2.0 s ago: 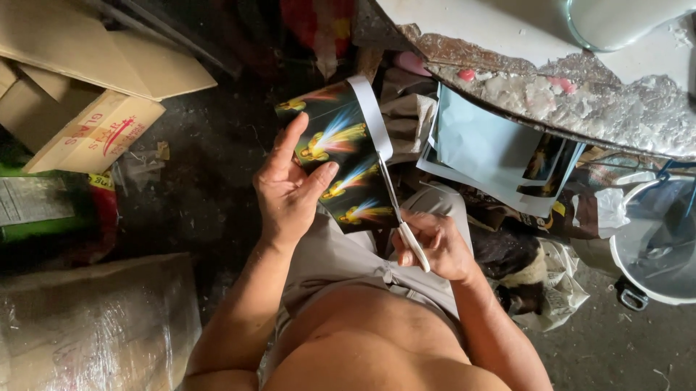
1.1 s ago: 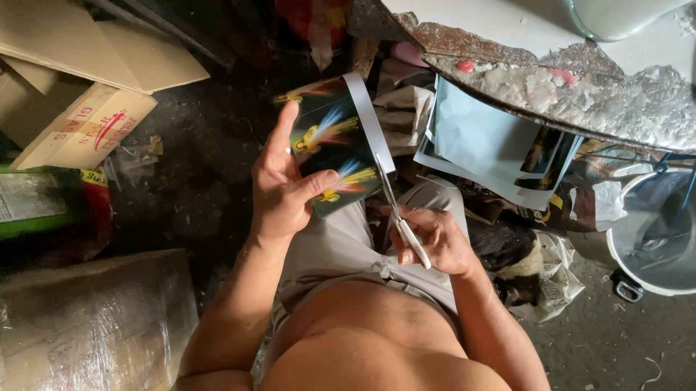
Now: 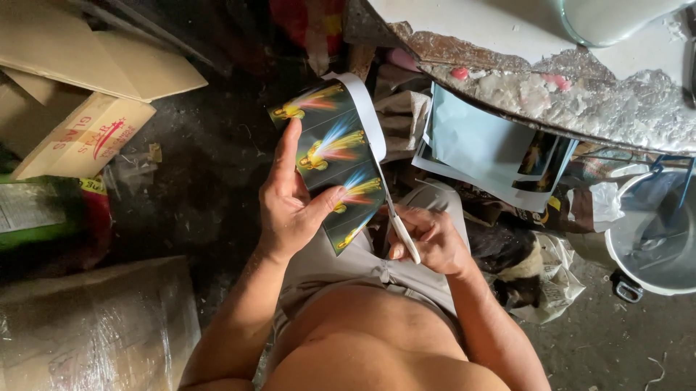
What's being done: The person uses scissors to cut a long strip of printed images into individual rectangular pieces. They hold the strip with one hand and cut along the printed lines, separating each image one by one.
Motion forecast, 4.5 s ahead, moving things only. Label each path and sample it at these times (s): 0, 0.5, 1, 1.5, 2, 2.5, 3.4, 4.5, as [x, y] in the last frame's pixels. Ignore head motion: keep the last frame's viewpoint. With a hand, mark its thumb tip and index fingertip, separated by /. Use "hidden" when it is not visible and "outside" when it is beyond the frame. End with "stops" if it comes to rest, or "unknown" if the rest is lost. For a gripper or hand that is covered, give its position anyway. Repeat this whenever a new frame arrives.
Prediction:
white-handled scissors: [394, 215] [399, 211] [396, 210] [412, 224] [413, 225] [410, 215] [412, 210] [415, 203]
strip of printed images: [335, 161] [347, 171] [345, 175] [355, 187] [345, 153] [350, 155] [360, 163] [371, 171]
left hand: [341, 188]/[291, 126] [356, 203]/[313, 142] [347, 204]/[291, 137] [301, 156]/[315, 122] [354, 169]/[325, 106] [363, 180]/[340, 121] [372, 193]/[355, 134] [382, 208]/[371, 152]
right hand: [390, 252]/[383, 209] [388, 250]/[381, 201] [386, 249]/[382, 204] [408, 269]/[399, 213] [411, 272]/[405, 218] [405, 264]/[401, 210] [405, 256]/[400, 201] [400, 244]/[399, 189]

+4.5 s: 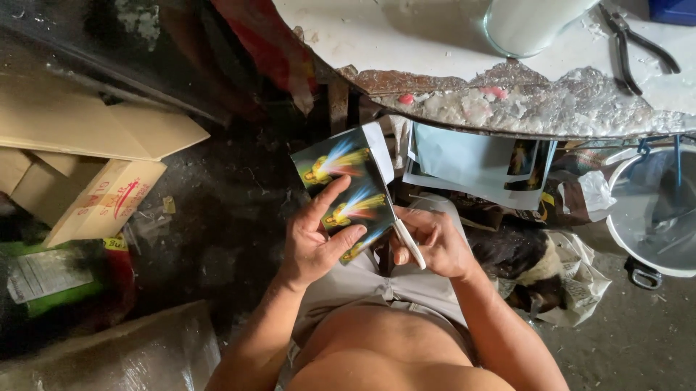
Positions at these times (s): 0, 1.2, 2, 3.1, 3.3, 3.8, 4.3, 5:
white-handled scissors: [396, 219] [422, 224] [476, 193] [473, 186] [471, 182] [464, 175] [419, 265] [415, 261]
strip of printed images: [346, 195] [345, 200] [387, 223] [387, 232] [394, 206] [378, 224] [353, 203] [356, 208]
left hand: [362, 228]/[343, 179] [359, 235]/[348, 193] [383, 255]/[393, 223] [381, 240]/[391, 187] [387, 226]/[399, 191] [373, 227]/[393, 198] [348, 201]/[371, 163] [355, 207]/[383, 171]
right hand: [387, 260]/[380, 208] [440, 278]/[404, 228] [442, 234]/[457, 187] [429, 216]/[454, 175] [429, 212]/[455, 171] [424, 208]/[449, 169] [420, 313]/[410, 273] [416, 306]/[404, 259]

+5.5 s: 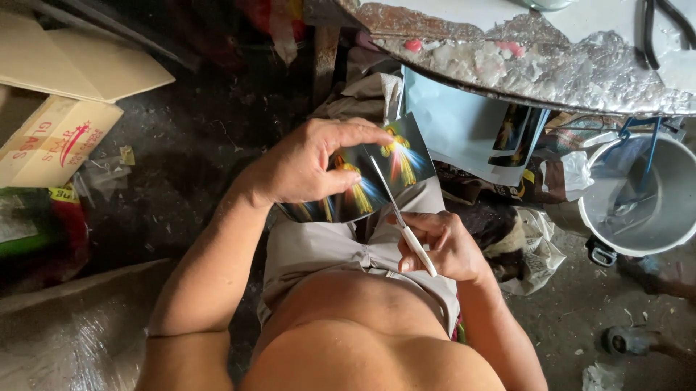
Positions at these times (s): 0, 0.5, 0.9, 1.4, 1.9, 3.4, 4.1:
white-handled scissors: [402, 225] [406, 222] [404, 218] [497, 178] [509, 186] outside [618, 167]
strip of printed images: [357, 179] [366, 183] [367, 186] [367, 225] [384, 228] [380, 219] [392, 201]
rectangular printed picture: hidden hidden hidden [434, 173] [445, 180] outside hidden
left hand: [356, 174]/[395, 138] [369, 181]/[407, 143] [367, 186]/[405, 145] [375, 206]/[411, 161] [387, 219]/[421, 178] [372, 214]/[401, 162] [392, 188]/[415, 130]
right hand: [398, 271]/[388, 222] [400, 269]/[395, 221] [398, 267]/[395, 222] [463, 218]/[473, 170] [476, 194]/[512, 160] outside [565, 208]/[608, 150]

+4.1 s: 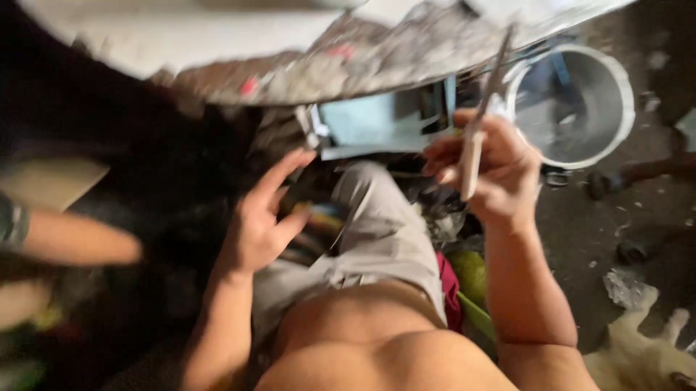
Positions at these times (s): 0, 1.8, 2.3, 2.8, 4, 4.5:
white-handled scissors: [477, 125] [404, 153] [443, 182] hidden [351, 239] [350, 237]
strip of printed images: [310, 226] hidden hidden hidden [281, 193] [285, 192]
right hand: [449, 179]/[465, 111] [401, 187]/[409, 154] [436, 232]/[426, 175] [391, 255]/[374, 229] [352, 279]/[342, 238] [353, 277]/[343, 237]

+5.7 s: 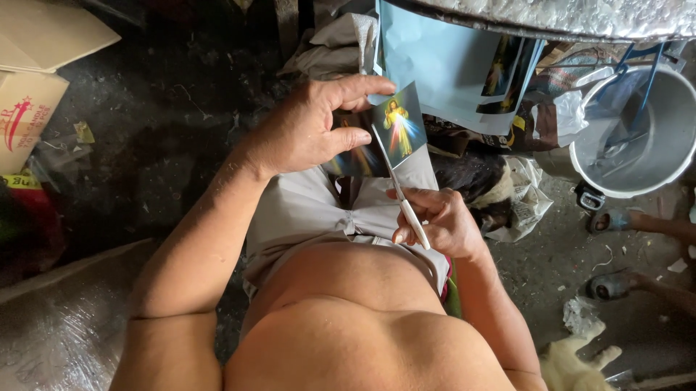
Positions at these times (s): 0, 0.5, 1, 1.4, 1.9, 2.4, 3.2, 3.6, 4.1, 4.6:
white-handled scissors: [401, 198] [400, 198] [420, 210] [493, 148] [680, 124] outside outside outside outside [438, 130]
strip of printed images: [368, 141] [371, 154] [353, 162] [387, 191] [385, 196] [357, 181] [354, 185] [360, 165] [359, 148] [383, 153]
rectangular printed picture: hidden hidden [393, 122] [429, 143] [572, 107] outside outside outside hidden hidden
left hand: [370, 143]/[396, 87] [372, 149]/[399, 120] [354, 144]/[382, 97] [380, 183]/[410, 149] [378, 184]/[412, 144] [355, 175]/[378, 129] [351, 174]/[373, 126] [352, 151]/[366, 95] [353, 129]/[357, 75] [381, 140]/[392, 88]
right hand: [392, 244]/[390, 199] [391, 241]/[389, 197] [410, 251]/[406, 212] [470, 180]/[459, 146] [616, 118]/[649, 118] outside outside outside outside [403, 161]/[429, 112]

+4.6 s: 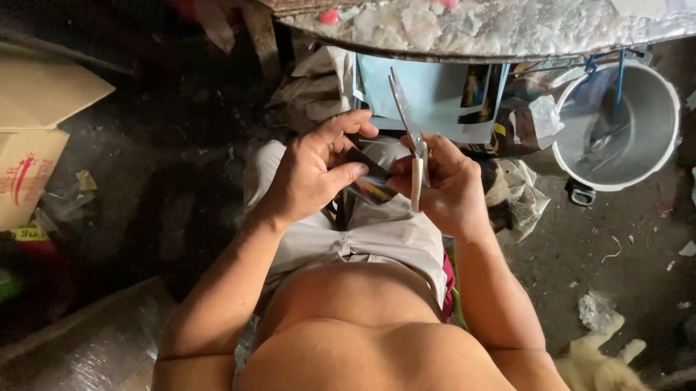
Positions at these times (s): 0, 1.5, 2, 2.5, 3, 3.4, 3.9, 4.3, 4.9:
white-handled scissors: [418, 152] [398, 220] [399, 216] [401, 215] [402, 218] [401, 219] [403, 217] stops
strip of printed images: [368, 179] [352, 154] [358, 159] [359, 158] [362, 162] [361, 166] [368, 173] [375, 179] [368, 192]
left hand: [364, 168]/[368, 120] [339, 144]/[322, 148] [344, 146]/[337, 149] [345, 152]/[344, 145] [356, 157]/[386, 131] [356, 162]/[384, 135] [359, 165]/[383, 132] [371, 171]/[399, 139] [369, 172]/[401, 138]
right hand: [388, 185]/[407, 137] [393, 261]/[384, 233] [393, 258]/[386, 230] [395, 257]/[388, 213] [395, 263]/[389, 216] [395, 261]/[387, 217] [399, 261]/[388, 214] [400, 257]/[393, 227] [397, 254]/[394, 225]

